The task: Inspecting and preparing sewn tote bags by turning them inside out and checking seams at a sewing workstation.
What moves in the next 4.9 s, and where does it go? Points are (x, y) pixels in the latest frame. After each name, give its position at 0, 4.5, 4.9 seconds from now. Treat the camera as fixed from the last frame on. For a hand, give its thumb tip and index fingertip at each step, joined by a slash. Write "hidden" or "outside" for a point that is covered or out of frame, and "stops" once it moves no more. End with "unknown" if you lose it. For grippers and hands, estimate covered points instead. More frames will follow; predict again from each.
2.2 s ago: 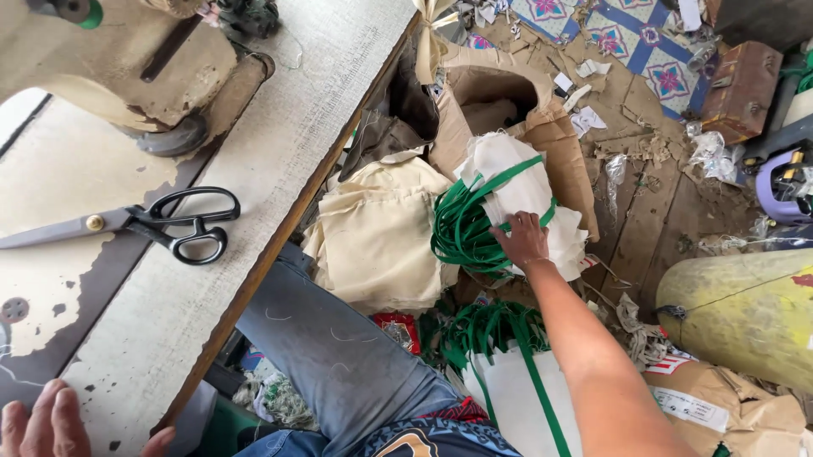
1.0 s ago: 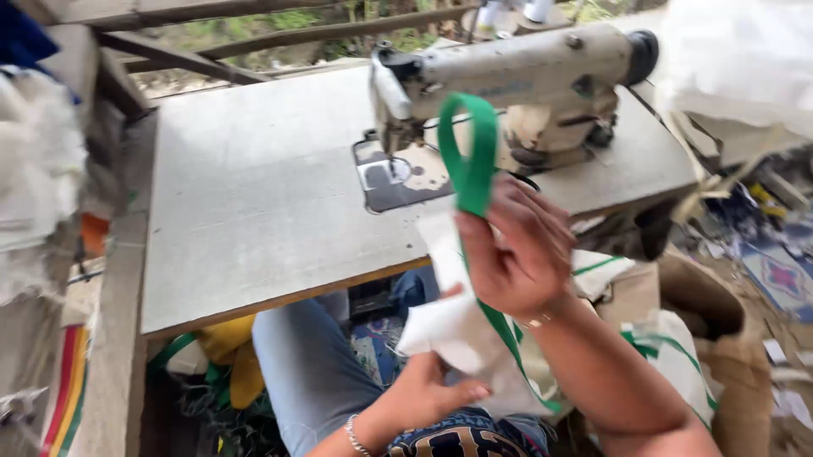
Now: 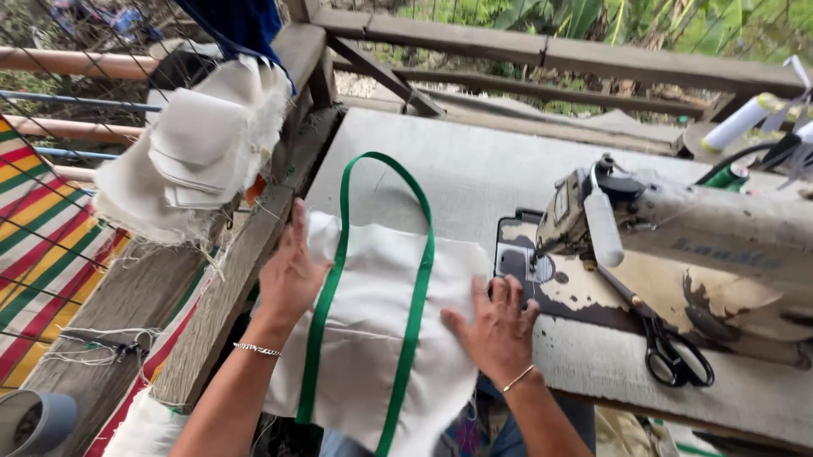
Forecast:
white tote bag panel with green handle: (371, 333) (427, 337) (427, 337)

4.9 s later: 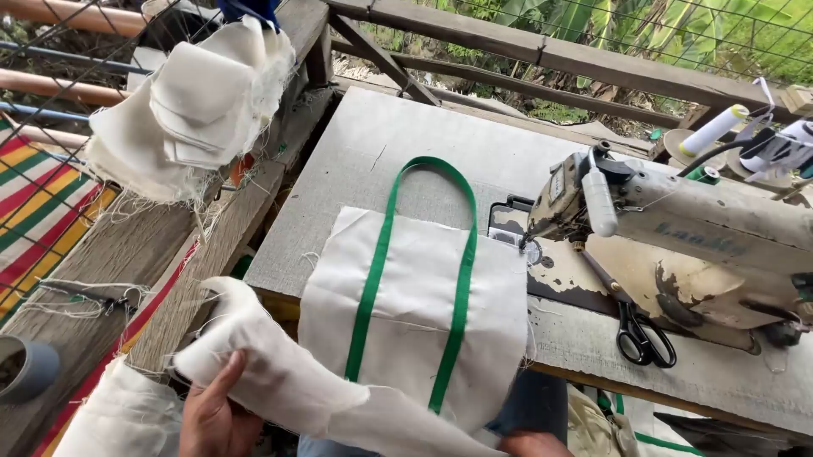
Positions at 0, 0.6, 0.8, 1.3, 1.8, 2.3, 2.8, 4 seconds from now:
long white fabric strip: (318, 396) (394, 363) (361, 339) (395, 372) (476, 361) (485, 364) (482, 359) (480, 341)
left hand: (245, 355)/(244, 335) (364, 320)/(365, 297) (341, 302)/(336, 279) (400, 315)/(394, 308) (505, 319)/(495, 318) (492, 300)/(500, 319) (513, 284)/(519, 278) (491, 259)/(514, 266)

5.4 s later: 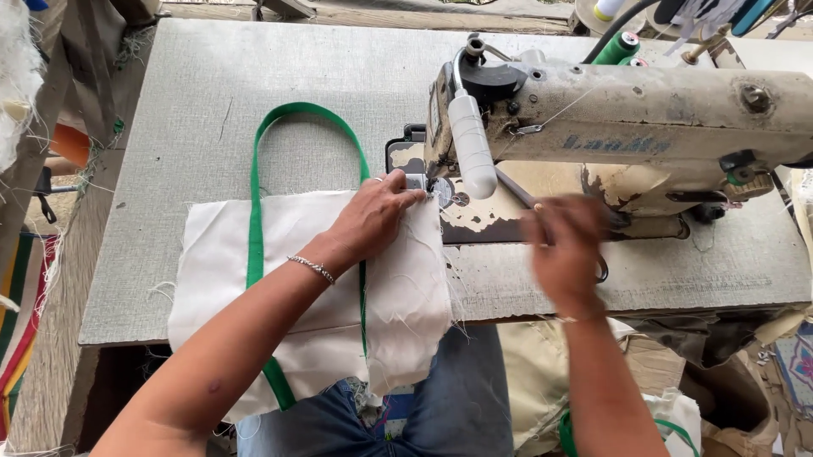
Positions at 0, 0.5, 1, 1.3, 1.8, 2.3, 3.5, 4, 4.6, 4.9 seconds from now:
white tote bag panel with green handle: (311, 298) (324, 291) (318, 306) (306, 323) (326, 449) outside outside (332, 439) (309, 224) (327, 148)
long white fabric strip: (406, 294) (410, 301) (410, 299) (408, 299) (413, 330) (415, 337) (420, 361) (415, 341) (408, 264) (407, 218)
left hand: (401, 199)/(421, 195) (433, 299)/(440, 247) (430, 304)/(441, 251) (427, 308)/(443, 250) outside outside (428, 435)/(437, 407) (373, 327)/(387, 285) (369, 257)/(381, 227) (371, 196)/(385, 171)
right hand: (527, 216)/(536, 202) (620, 229)/(645, 221) (642, 243)/(633, 257) (430, 366)/(441, 329) (468, 413)/(440, 413) (455, 427)/(450, 417) outside outside (458, 384)/(451, 380) (445, 301)/(440, 300)

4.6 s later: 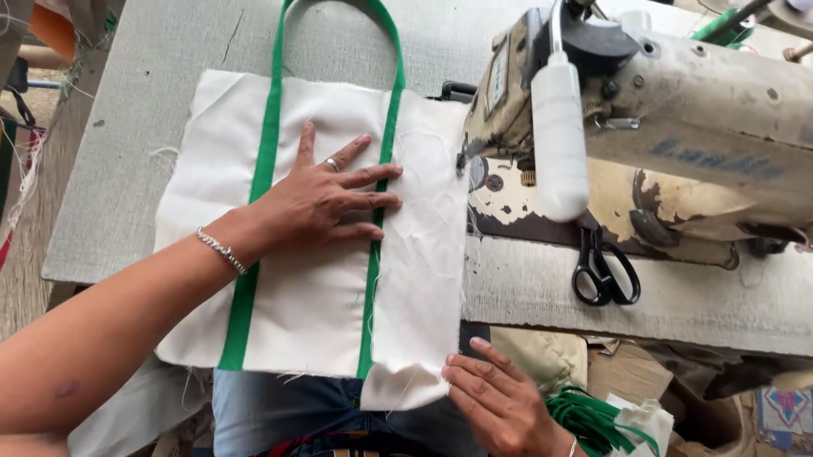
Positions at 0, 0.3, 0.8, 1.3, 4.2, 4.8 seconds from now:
white tote bag panel with green handle: (315, 228) (332, 156) (345, 89) (352, 92) (338, 53) (270, 179)
long white fabric strip: (422, 254) (429, 200) (431, 159) (434, 184) (433, 163) (457, 259)
left hand: (378, 237)/(398, 203) (392, 166)/(412, 137) (445, 227)/(448, 194) (451, 243)/(448, 237) (433, 162)/(435, 133) (422, 190)/(399, 208)
right hand: (457, 401)/(448, 393) (457, 304)/(452, 302) (464, 221)/(455, 214) (468, 254)/(464, 236) (702, 333)/(680, 329) (514, 375)/(520, 368)

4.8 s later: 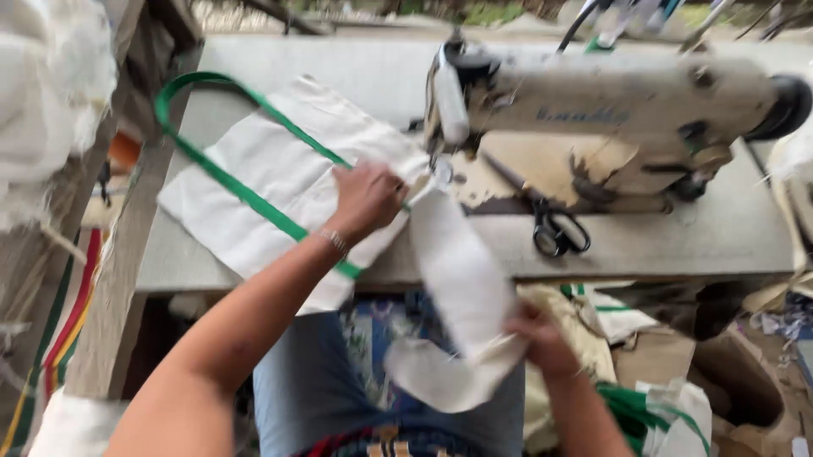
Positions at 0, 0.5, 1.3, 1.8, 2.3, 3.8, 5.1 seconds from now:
white tote bag panel with green handle: (292, 193) (327, 246) (325, 252) (332, 244) (330, 251) (338, 262) (340, 176)
long white fabric strip: (438, 235) (391, 260) (392, 269) (397, 258) (407, 264) (418, 277) (412, 195)
left hand: (401, 185)/(388, 202) (385, 156)/(393, 153) (386, 200)/(392, 190) (410, 368)/(404, 339) (402, 376)/(415, 376) (413, 269)/(422, 230) (414, 220)/(412, 198)
right hand: (507, 325)/(510, 319) (371, 347)/(369, 327) (417, 336)/(409, 338) (415, 353)/(407, 345) (422, 361)/(411, 348) (446, 392)/(447, 394) (435, 252)/(437, 255)

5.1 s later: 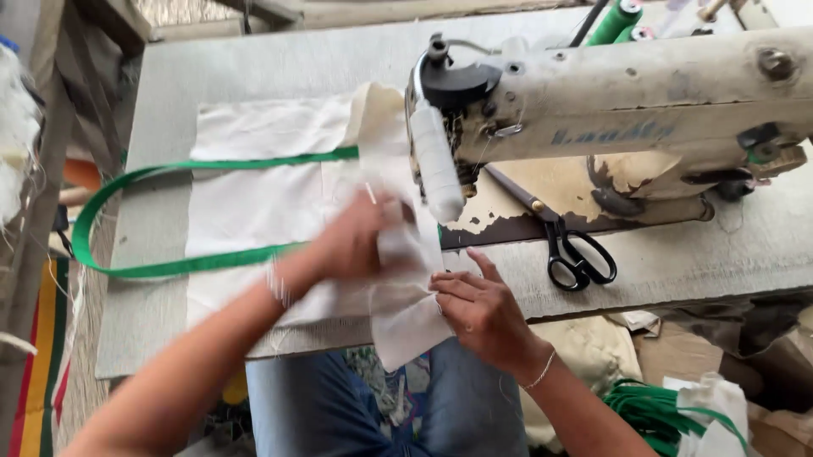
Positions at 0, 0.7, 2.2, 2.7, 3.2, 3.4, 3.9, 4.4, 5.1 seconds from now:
white tote bag panel with green handle: (311, 209) (310, 205) (290, 122) (290, 115) (287, 116) (280, 118) (296, 131) (258, 254) (261, 270)
long white fabric strip: (400, 222) (399, 210) (382, 141) (382, 133) (381, 130) (380, 136) (396, 156) (385, 202) (371, 225)
left hand: (405, 250)/(401, 221) (426, 319)/(425, 315) (406, 242)/(416, 205) (409, 242)/(416, 202) (409, 238)/(416, 202) (391, 182)/(393, 163) (385, 192)/(383, 186) (394, 219)/(397, 214) (385, 299)/(391, 260)
right hand: (432, 294)/(435, 296) (443, 330)/(441, 307) (430, 258)/(440, 218) unknown

